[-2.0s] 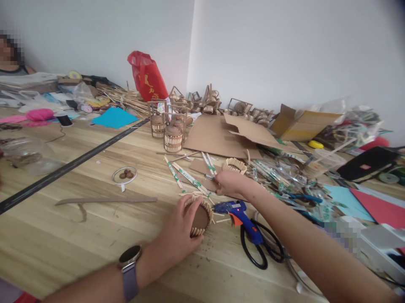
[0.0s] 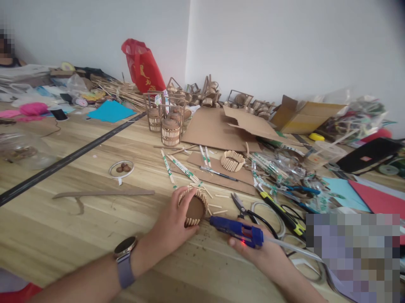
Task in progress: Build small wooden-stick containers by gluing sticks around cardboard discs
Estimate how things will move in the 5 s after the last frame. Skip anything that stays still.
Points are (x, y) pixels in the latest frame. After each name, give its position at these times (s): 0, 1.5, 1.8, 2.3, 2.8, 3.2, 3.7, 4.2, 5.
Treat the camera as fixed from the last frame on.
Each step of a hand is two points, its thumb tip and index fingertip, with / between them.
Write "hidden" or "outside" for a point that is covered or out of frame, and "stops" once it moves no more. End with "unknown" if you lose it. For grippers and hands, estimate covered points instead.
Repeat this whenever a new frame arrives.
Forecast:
blue hot glue gun: (239, 230) (232, 236) (232, 236) (231, 236) (233, 232) (237, 233) (231, 237) (231, 236) (239, 243)
right hand: (227, 238)/(226, 230) (223, 241)/(224, 234) (222, 241)/(223, 238) (222, 242)/(223, 234) (222, 239)/(224, 234) (225, 239)/(225, 233) (223, 242)/(225, 243) (222, 241)/(224, 241) (235, 236)/(243, 259)

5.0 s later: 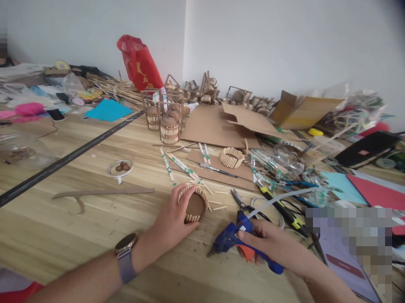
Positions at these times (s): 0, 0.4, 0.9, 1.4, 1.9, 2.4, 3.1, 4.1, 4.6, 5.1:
blue hot glue gun: (239, 237) (234, 238) (222, 248) (222, 248) (222, 248) (222, 248) (222, 248) (234, 235) (253, 225) (241, 227)
short wooden stick: (220, 208) (220, 208) (218, 206) (211, 220) (202, 215) hidden hidden hidden hidden hidden
right hand: (235, 231)/(243, 253) (236, 214)/(236, 222) (225, 205)/(225, 208) (219, 216)/(207, 225) (205, 215)/(193, 209) (201, 216)/(192, 215) (202, 213)/(195, 215) (245, 244)/(248, 244) (244, 237)/(242, 232) (231, 236)/(228, 230)

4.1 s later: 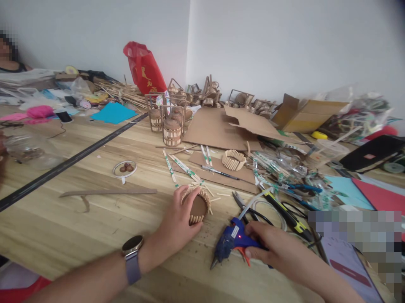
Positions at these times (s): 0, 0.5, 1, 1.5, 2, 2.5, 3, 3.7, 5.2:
blue hot glue gun: (235, 237) (255, 227) (242, 230) (238, 231) (236, 231) (236, 231) (235, 231) (235, 231) (233, 237)
right hand: (246, 247)/(249, 247) (245, 239)/(244, 235) (232, 238)/(230, 233) (229, 240)/(228, 229) (228, 240)/(227, 231) (228, 239)/(226, 232) (227, 239)/(225, 231) (227, 238)/(224, 233) (235, 213)/(236, 221)

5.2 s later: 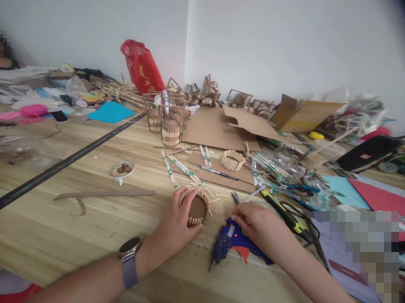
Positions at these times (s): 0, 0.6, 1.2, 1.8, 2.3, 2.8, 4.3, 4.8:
blue hot glue gun: (232, 239) (232, 243) (232, 243) (232, 243) (232, 243) (232, 243) (233, 234) (243, 222)
short wooden stick: (214, 200) (214, 202) (214, 204) (205, 216) hidden hidden hidden hidden
right hand: (235, 214)/(235, 221) (215, 201)/(209, 198) (220, 209)/(213, 210) (205, 218)/(202, 221) (204, 217)/(203, 220) (203, 216)/(203, 219) (238, 243)/(240, 245) (231, 234)/(229, 231)

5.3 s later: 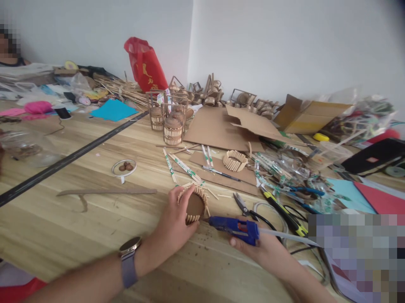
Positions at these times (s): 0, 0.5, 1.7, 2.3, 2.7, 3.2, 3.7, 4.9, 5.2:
blue hot glue gun: (237, 228) (233, 229) (231, 230) (237, 227) (258, 213) (238, 237) (230, 253) stops
short wooden stick: (224, 196) (224, 196) (224, 196) (224, 196) (224, 196) (224, 196) (224, 196) (203, 216) (201, 216)
right hand: (227, 237)/(227, 235) (224, 237)/(228, 239) (223, 238)/(227, 237) (225, 232)/(231, 232) (261, 218)/(255, 234) (268, 278)/(233, 245) (237, 219)/(236, 227) (205, 215)/(201, 217) (201, 214)/(199, 216)

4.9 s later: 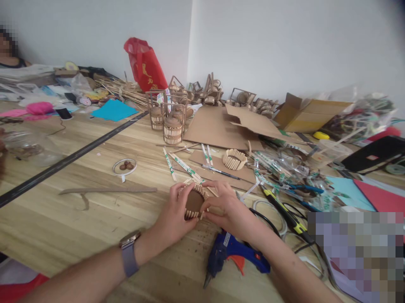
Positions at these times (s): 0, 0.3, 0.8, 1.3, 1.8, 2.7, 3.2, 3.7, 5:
blue hot glue gun: (228, 249) (228, 249) (228, 249) (228, 249) (228, 249) (229, 246) (237, 230) (252, 223) (232, 226)
right hand: (204, 213)/(201, 214) (201, 212)/(199, 214) (201, 208)/(200, 210) (200, 208)/(201, 211) (199, 209)/(200, 211) (251, 259)/(236, 249) (251, 242)/(243, 233) (238, 231)/(237, 227) (223, 231)/(226, 232)

